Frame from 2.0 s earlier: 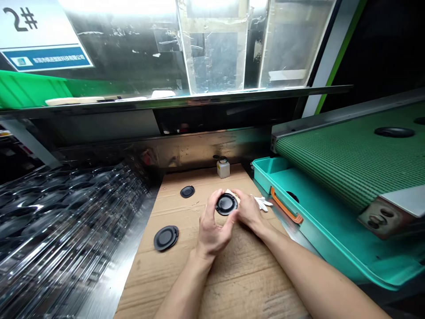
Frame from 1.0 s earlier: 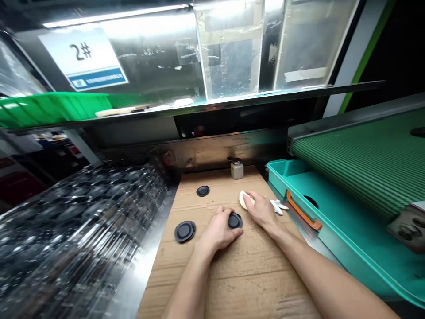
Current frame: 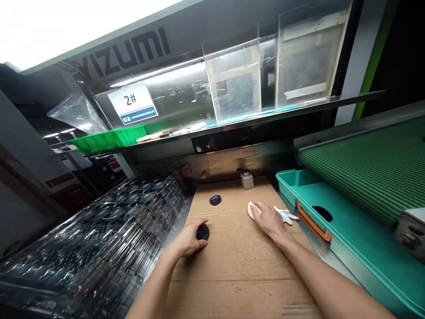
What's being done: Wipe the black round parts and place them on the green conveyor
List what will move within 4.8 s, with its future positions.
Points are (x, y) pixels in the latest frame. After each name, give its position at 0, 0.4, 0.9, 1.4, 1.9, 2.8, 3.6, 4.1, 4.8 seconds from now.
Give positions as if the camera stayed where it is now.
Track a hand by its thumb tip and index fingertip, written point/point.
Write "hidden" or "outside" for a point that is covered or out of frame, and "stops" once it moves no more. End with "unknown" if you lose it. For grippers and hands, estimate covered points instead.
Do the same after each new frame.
white round wiping pad: (252, 210) (254, 204) (254, 202) (254, 200) (255, 198) (238, 206) (244, 216) (242, 224) (252, 218)
black round part: outside outside outside (353, 137) (235, 212) (238, 215) (238, 214) (240, 215) (243, 216)
left hand: (206, 243)/(207, 220) (260, 201)/(260, 186) outside (377, 142)/(368, 128) (238, 207)/(238, 206) (233, 208)/(241, 206) (233, 207)/(240, 207) (236, 208)/(242, 208) (237, 209)/(243, 209)

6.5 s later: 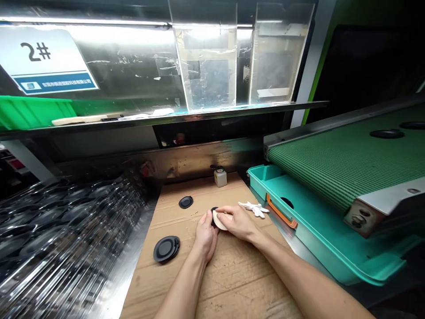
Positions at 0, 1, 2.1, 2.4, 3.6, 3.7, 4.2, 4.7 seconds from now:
white round wiping pad: (219, 220) (224, 223) (221, 209) (220, 205) (232, 204) (228, 207) (229, 208) (228, 203)
black round part: (216, 217) (217, 216) (216, 216) (216, 217) (211, 214) (209, 214) (222, 211) (228, 215)
left hand: (211, 210)/(216, 209) (212, 210)/(216, 209) (211, 211)/(215, 209) (212, 212)/(216, 210) (203, 212)/(209, 207) (201, 211)/(209, 207) (219, 216)/(210, 201) (235, 229)/(207, 203)
right hand: (221, 214)/(216, 211) (224, 216)/(221, 216) (222, 210)/(219, 209) (220, 209)/(218, 208) (233, 201)/(232, 197) (232, 204)/(230, 199) stops

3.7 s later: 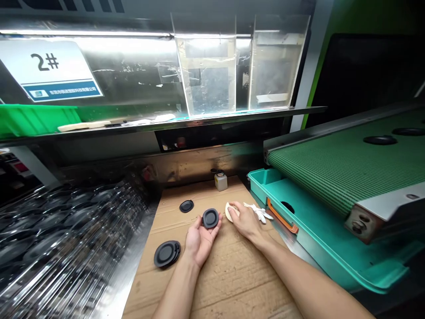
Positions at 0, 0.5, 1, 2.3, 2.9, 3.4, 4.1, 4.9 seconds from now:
black round part: (211, 218) (223, 216) (229, 220) (219, 219) (219, 219) (214, 235) (212, 224) (202, 216)
left hand: (202, 216)/(210, 211) (220, 221)/(211, 205) (236, 234)/(208, 208) (214, 220)/(216, 217) (215, 221)/(218, 218) (219, 238)/(214, 221) (221, 227)/(211, 213) (196, 214)/(213, 212)

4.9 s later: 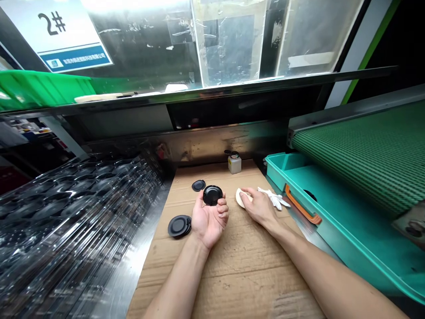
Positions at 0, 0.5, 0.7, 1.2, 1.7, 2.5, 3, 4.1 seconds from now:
black round part: (179, 225) (179, 225) (179, 225) (179, 225) (179, 225) (179, 225) (181, 225) (195, 250)
black round part: (212, 195) (211, 195) (212, 195) (213, 196) (213, 196) (198, 183) stops
stack of black round parts: (180, 227) (180, 227) (180, 227) (180, 227) (180, 227) (180, 227) (181, 227) (195, 254)
left hand: (207, 193)/(224, 193) (206, 193)/(224, 192) (206, 193)/(225, 193) (206, 194)/(226, 194) (204, 193)/(227, 194) (204, 191)/(199, 181) (188, 241)/(194, 205) (182, 240)/(203, 228)

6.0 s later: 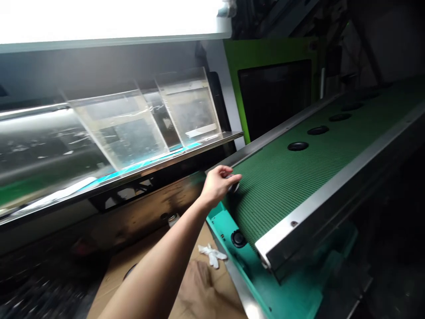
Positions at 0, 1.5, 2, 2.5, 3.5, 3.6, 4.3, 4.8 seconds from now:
white round wiping pad: hidden (144, 294) (152, 303) (160, 288) outside (159, 300) (162, 280) (165, 277)
black round part: (232, 180) (142, 308) (146, 305) (150, 301) (149, 307) (154, 304) (154, 304) (153, 307)
left hand: (241, 179)/(232, 174) (141, 295)/(149, 276) (142, 295)/(148, 279) (143, 295)/(149, 281) (148, 295)/(155, 286) stops
right hand: (173, 276)/(177, 273) (142, 313)/(144, 296) (151, 310)/(152, 294) (156, 299)/(161, 271) (153, 312)/(154, 307) (155, 301)/(154, 293) (159, 290)/(165, 283) (164, 277)/(172, 269)

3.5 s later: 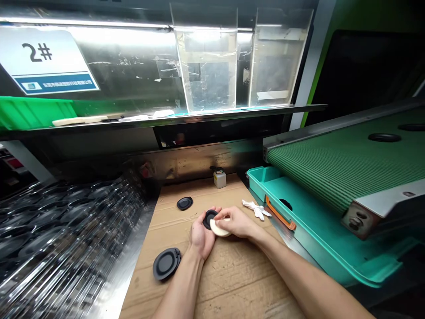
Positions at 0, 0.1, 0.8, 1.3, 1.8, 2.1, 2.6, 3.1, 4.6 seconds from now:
white round wiping pad: (219, 228) (220, 217) (220, 206) (220, 206) (210, 221) (218, 210) (217, 206) (212, 214) (228, 210)
right hand: (217, 221)/(214, 220) (219, 216)/(214, 212) (219, 211)/(220, 209) (222, 204)/(224, 203) (212, 216)/(213, 208) (219, 208)/(220, 207) (218, 211)/(221, 200) (217, 211)/(220, 202) (230, 203)/(228, 200)

